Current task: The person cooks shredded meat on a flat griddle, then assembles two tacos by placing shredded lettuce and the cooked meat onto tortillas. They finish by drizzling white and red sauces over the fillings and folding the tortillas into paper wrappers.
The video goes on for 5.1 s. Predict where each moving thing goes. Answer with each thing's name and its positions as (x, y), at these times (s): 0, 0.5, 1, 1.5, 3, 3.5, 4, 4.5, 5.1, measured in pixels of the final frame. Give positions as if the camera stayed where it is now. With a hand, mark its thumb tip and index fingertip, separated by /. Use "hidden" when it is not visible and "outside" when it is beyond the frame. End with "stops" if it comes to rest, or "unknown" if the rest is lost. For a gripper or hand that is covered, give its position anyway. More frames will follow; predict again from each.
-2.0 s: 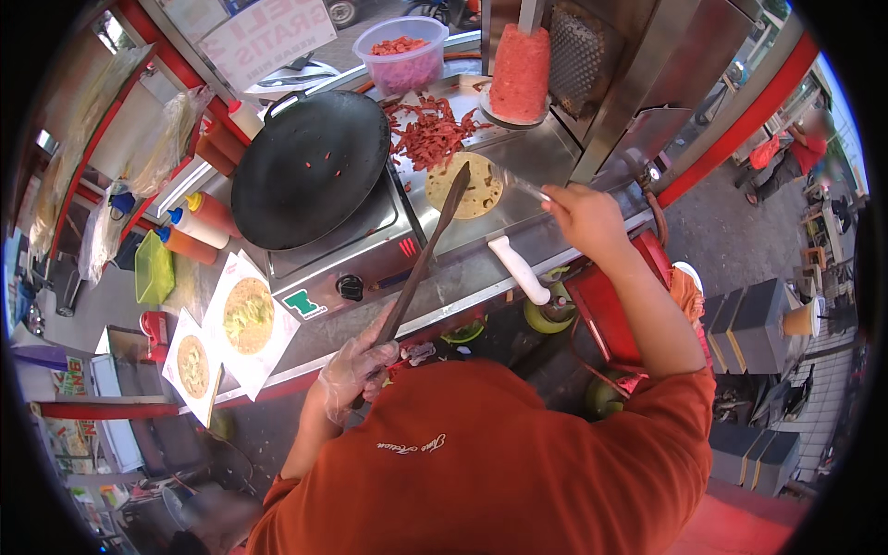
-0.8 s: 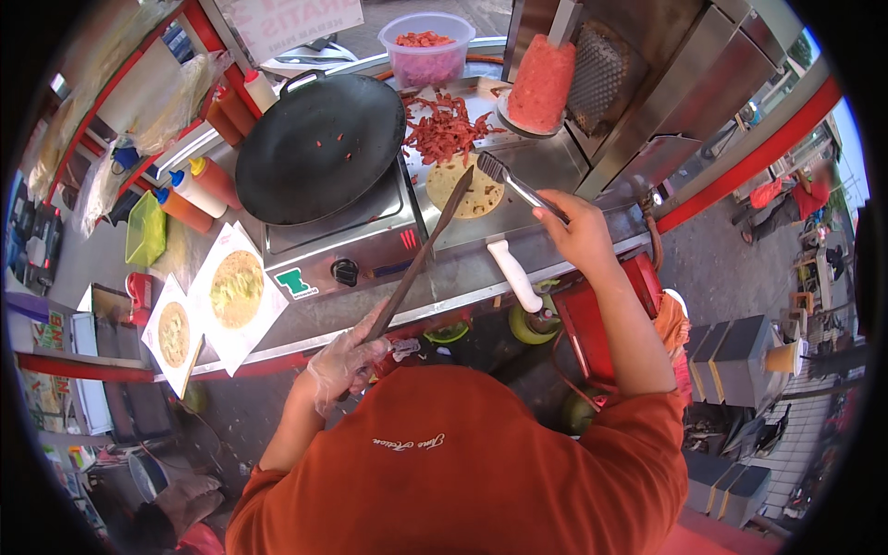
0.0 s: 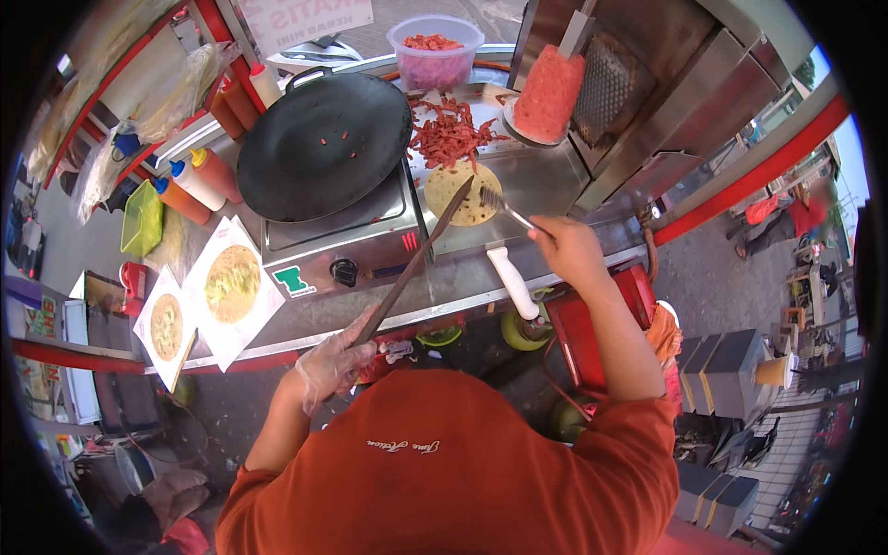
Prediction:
metal tongs: (515, 214) (521, 216) (519, 216) (516, 220) (529, 217) (529, 210) (551, 205) (518, 212) (518, 203)
long wooden spatula: (412, 266) (411, 267) (410, 268) (410, 269) (333, 243) (329, 239) (421, 269) (417, 259) (418, 257)
small plain tortilla: (463, 193) (462, 194) (464, 192) (464, 194) (518, 199) (504, 178) (476, 187) (472, 180) (465, 177)
left hand: (372, 350)/(373, 310) (366, 353)/(370, 311) (365, 352)/(369, 311) (367, 353)/(370, 310) (295, 355)/(300, 315) (288, 361)/(294, 317) (390, 349)/(390, 307) (391, 340)/(387, 300) (385, 339)/(387, 302)
right hand: (532, 232)/(539, 217) (537, 233)/(540, 219) (537, 236)/(543, 219) (532, 237)/(538, 222) (553, 233)/(562, 228) (556, 231)/(562, 206) (556, 220)/(568, 209) (533, 232)/(539, 222) (534, 227)/(538, 217)

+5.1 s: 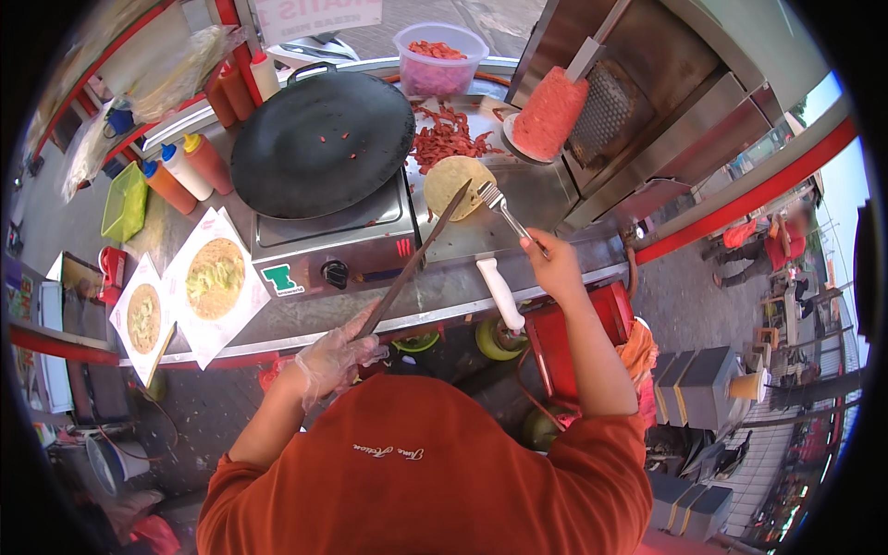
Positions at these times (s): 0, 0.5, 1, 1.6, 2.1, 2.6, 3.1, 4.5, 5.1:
metal tongs: (509, 216) (502, 221) (536, 274) (292, 266) (363, 84) hidden hidden (551, 213) (534, 211)
long wooden spatula: (411, 264) (409, 263) (440, 277) (395, 321) (298, 322) (254, 213) (207, 266) (472, 196) (473, 180)
small plain tortilla: (459, 187) (460, 187) (520, 214) stops
left hand: (375, 344)/(376, 306) (372, 342)/(371, 304) (411, 341)/(413, 299) (336, 408)/(340, 359) (241, 431)/(252, 377) (231, 291)/(234, 245) (181, 378)/(184, 329) (483, 238)/(473, 208) (473, 224)/(463, 194)
right hand: (523, 240)/(527, 231) (517, 250)/(519, 235) (538, 336)/(546, 288) (333, 289)/(341, 267) (388, 120)/(392, 84) (416, 61)/(409, 57) (404, 118)/(398, 110) (555, 258)/(551, 242) (533, 257)/(541, 233)

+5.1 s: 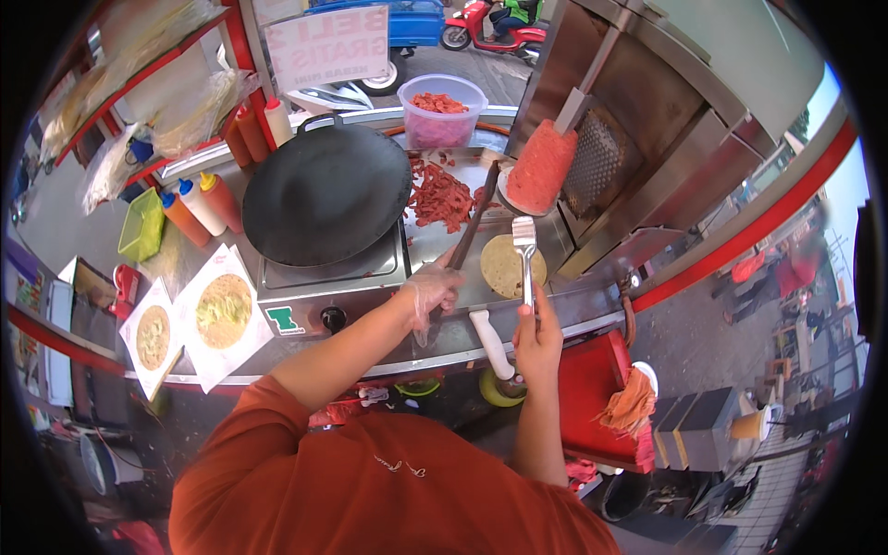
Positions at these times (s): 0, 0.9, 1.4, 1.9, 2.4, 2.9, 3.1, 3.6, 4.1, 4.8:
metal tongs: (526, 264) (516, 248) (467, 202) (458, 201) (334, 202) (266, 335) (271, 333) (423, 257) (450, 196) (439, 203)
long wooden spatula: (469, 233) (494, 260) (500, 255) (506, 250) stops
portion of shredded red meat: (443, 198) (443, 198) (443, 198) (431, 196) (284, 188) (217, 325) (226, 328) (231, 327) (222, 326) (220, 327)
left hand: (467, 277)/(460, 246) (502, 267)/(505, 262) (354, 417)/(363, 400) (300, 433)/(304, 424) (198, 341)/(178, 319) (235, 351)/(221, 310) (232, 336)/(231, 319) (232, 339)/(231, 337) (217, 332)/(216, 331) (198, 363)/(196, 358)
right hand: (524, 309)/(533, 285) (518, 281)/(528, 259) (473, 231)/(476, 218) (469, 226)/(466, 211) (362, 241)/(355, 218) (279, 363)/(274, 333) (280, 364)/(279, 335) (422, 285)/(441, 258) (452, 212)/(455, 205) (453, 216)/(455, 208)

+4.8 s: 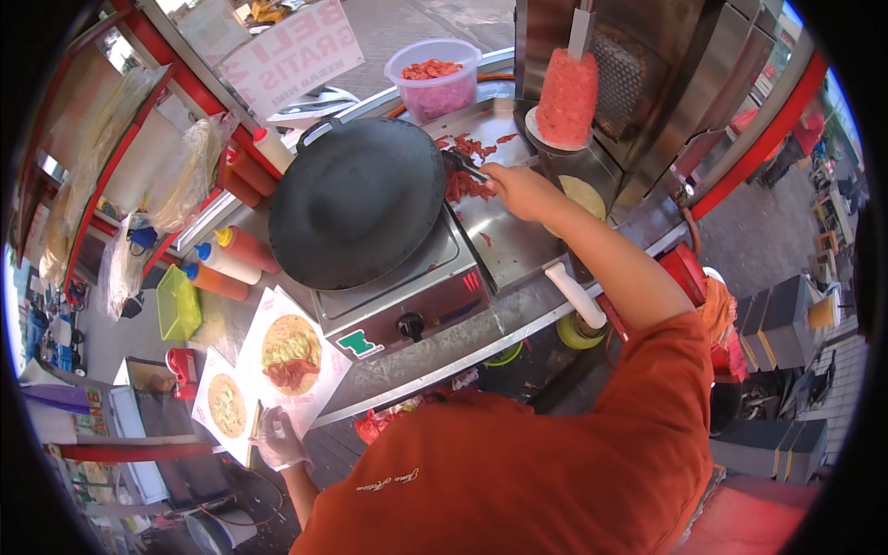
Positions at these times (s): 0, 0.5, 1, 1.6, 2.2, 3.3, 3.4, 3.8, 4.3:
metal tongs: (472, 169) (467, 193) (445, 126) (253, 395) (253, 396) (466, 160) (471, 158) (418, 110) (234, 418)
portion of shredded red meat: (458, 169) (450, 176) (375, 114) (231, 416) stops
left hand: (282, 414)/(278, 410) (278, 377)/(274, 373) (231, 445)/(219, 444) (252, 430)/(219, 405) (233, 424)/(230, 425) (210, 417)/(201, 407) (213, 422)/(203, 410) (231, 458)/(216, 451) (250, 430)/(222, 416)
right hand: (492, 177)/(490, 168) (484, 221)/(473, 200) (472, 152)/(466, 136) (267, 399)/(249, 385) (271, 402)/(259, 386) (472, 176)/(467, 162) (476, 171)/(469, 158) (440, 135)/(433, 117) (253, 418)/(236, 407)

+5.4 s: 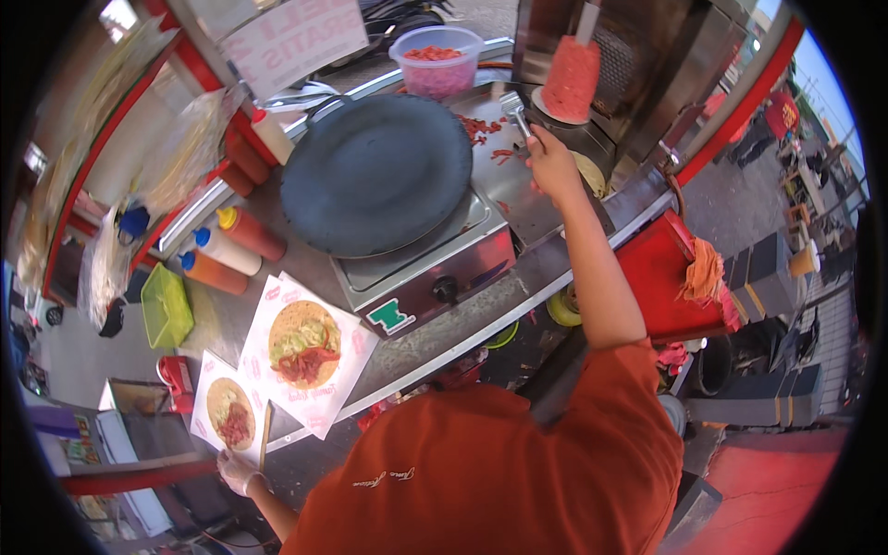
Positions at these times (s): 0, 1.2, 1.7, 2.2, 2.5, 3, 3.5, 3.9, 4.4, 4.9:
metal tongs: (522, 123) (345, 350) (366, 311) (537, 156) (502, 124) (458, 135) (411, 79) (260, 413) (273, 362) (512, 153)
left hand: (225, 451)/(224, 452) (233, 439)/(235, 441) (268, 396)/(266, 394) (312, 373)/(304, 372) (297, 375)/(289, 373) (313, 377)/(304, 370) (254, 454)/(243, 452) (243, 442)/(238, 439) (255, 423)/(248, 416) (323, 398)/(317, 390)
right hand: (527, 140)/(528, 129) (375, 366)/(358, 343) (391, 346)/(386, 318) (547, 183)/(546, 166) (509, 144)/(508, 139) (466, 138)/(463, 137) (439, 102)/(434, 90) (274, 414)/(265, 399) (300, 388)/(291, 362) (520, 167)/(525, 162)

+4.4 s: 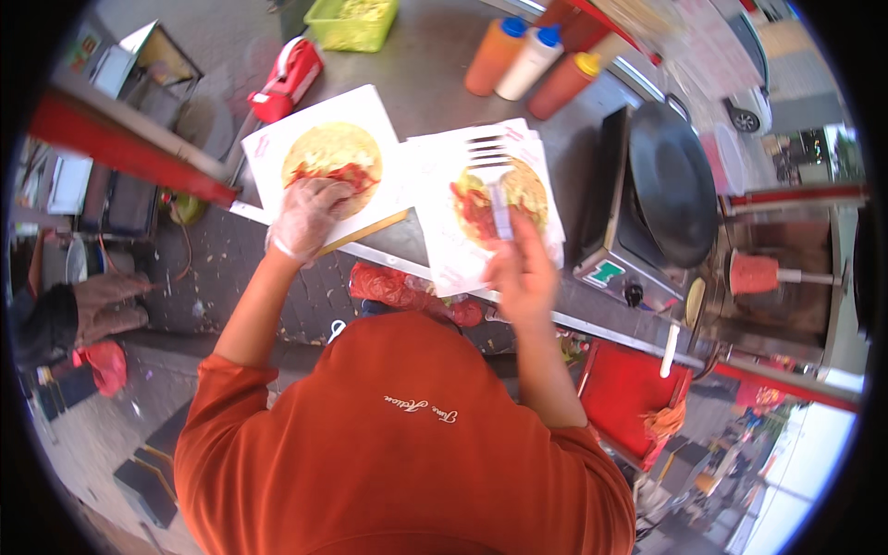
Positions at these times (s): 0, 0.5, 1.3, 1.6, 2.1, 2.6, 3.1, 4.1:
metal tongs: (497, 197) (709, 271) (703, 224) (720, 234) (569, 250) (569, 261) (706, 303) (714, 241)
portion of shredded red meat: (476, 212) (476, 212) (476, 212) (476, 212) (476, 212) (506, 221) (497, 215) (500, 222)
portion of shredded red meat: (336, 179) (330, 185) (330, 185) (330, 185) (330, 185) (330, 185) (330, 185) (353, 165)
left hand: (347, 205)/(347, 191) (466, 258)/(472, 248) (484, 245)/(488, 233) (418, 232)/(411, 222) (442, 236)/(438, 225) (484, 223)/(482, 215) (488, 207)/(488, 198) (363, 160)/(357, 148)
right hand: (507, 249)/(514, 217) (689, 268)/(688, 266) (679, 222)/(680, 209) (701, 232)/(699, 226) (561, 277)/(565, 254) (550, 291)/(560, 274) (669, 309)/(673, 297) (693, 252)/(694, 252)

